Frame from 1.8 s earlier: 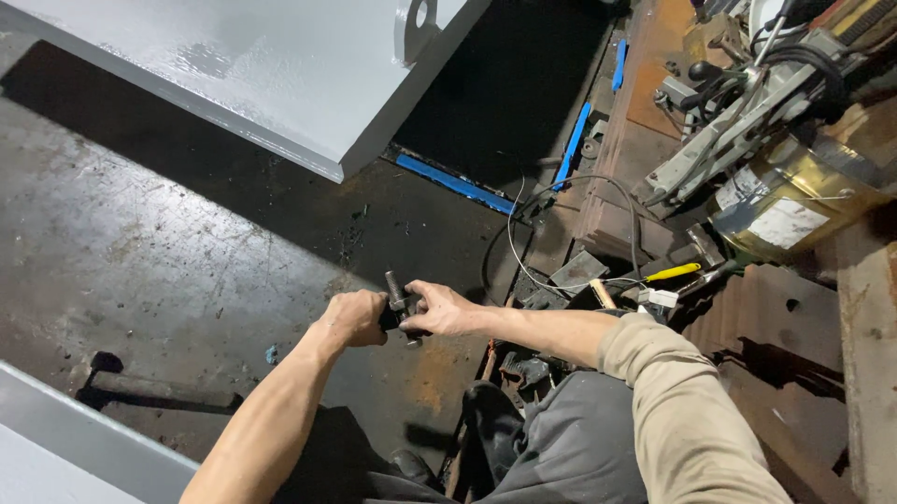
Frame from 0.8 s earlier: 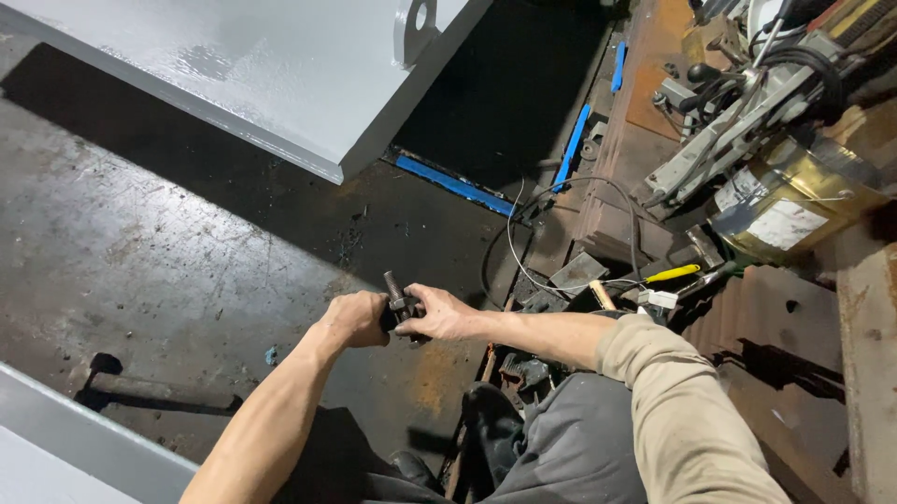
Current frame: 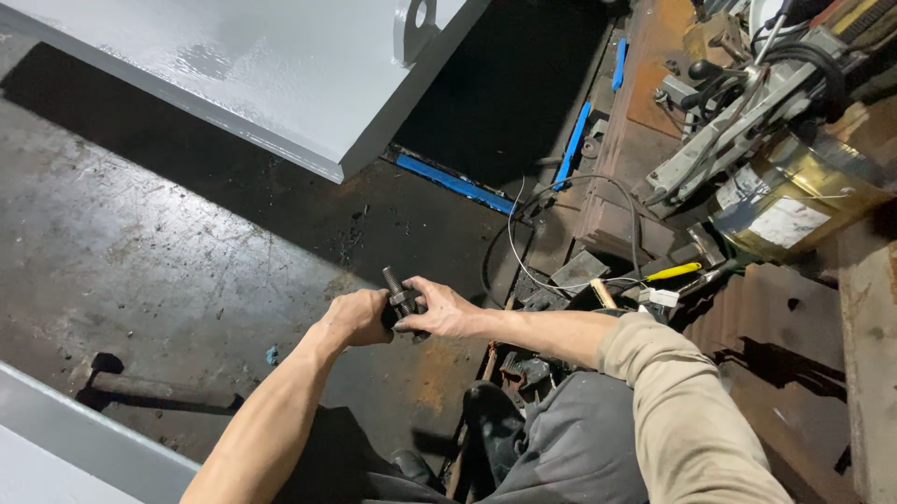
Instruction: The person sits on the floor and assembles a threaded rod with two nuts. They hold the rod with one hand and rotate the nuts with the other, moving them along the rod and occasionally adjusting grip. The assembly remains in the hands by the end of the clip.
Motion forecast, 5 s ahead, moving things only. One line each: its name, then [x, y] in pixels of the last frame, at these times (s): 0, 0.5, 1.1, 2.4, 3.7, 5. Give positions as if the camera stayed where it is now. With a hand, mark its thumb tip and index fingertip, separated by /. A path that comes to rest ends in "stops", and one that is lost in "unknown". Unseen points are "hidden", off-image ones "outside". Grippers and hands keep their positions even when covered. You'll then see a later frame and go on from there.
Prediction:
right hand: [399, 326]/[402, 290] [400, 328]/[404, 302] [409, 318]/[413, 288] [414, 317]/[421, 324] stops

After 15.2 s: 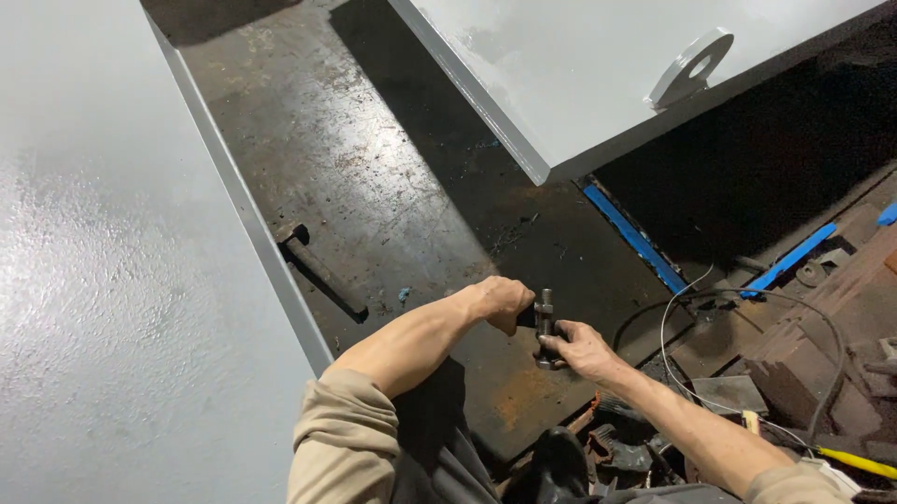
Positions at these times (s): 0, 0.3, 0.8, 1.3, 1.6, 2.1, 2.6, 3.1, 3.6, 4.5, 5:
dark metal clamp with threaded bolt: [542, 325] [541, 325] [543, 322] [544, 318] [545, 316] [550, 305] [553, 307] [552, 308] [549, 312] stops
left hand: [507, 330]/[516, 311] [505, 330]/[514, 311] [509, 330]/[516, 310] [510, 326]/[516, 309] [511, 326]/[518, 308] [520, 320]/[542, 259] [521, 323]/[544, 256] [527, 321]/[548, 265] [536, 322]/[546, 277] [540, 321]/[541, 279] [536, 321]/[532, 285]
right hand: [541, 337]/[541, 342] [541, 335]/[537, 341] [539, 335]/[546, 339] [545, 329]/[542, 328] [542, 332]/[552, 339] [549, 323]/[567, 323] [557, 324]/[561, 324] [556, 324]/[552, 328] [552, 331]/[556, 331] [540, 332]/[545, 341] [545, 323]/[544, 334]

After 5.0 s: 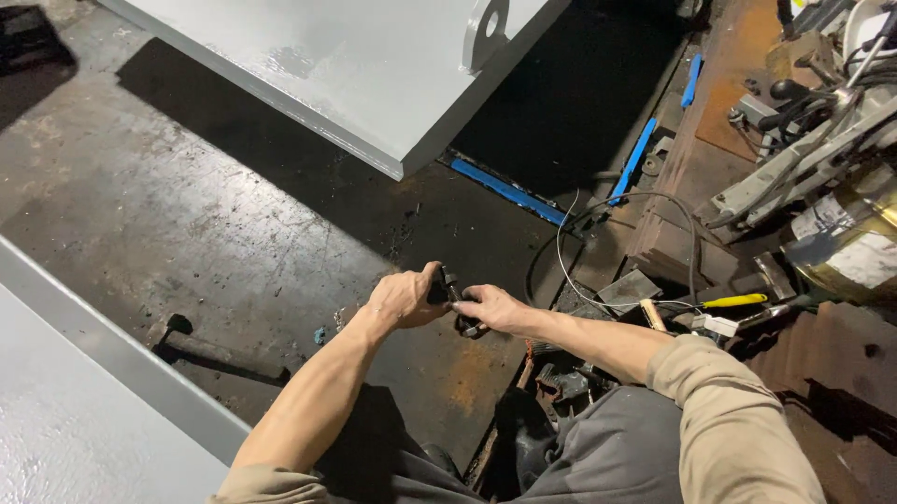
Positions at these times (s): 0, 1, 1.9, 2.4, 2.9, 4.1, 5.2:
right hand: [454, 305]/[460, 315] [456, 308]/[464, 312] [463, 302]/[464, 309] [465, 303]/[475, 302] [464, 299]/[465, 305] [468, 298]/[476, 285] [468, 299]/[475, 295]

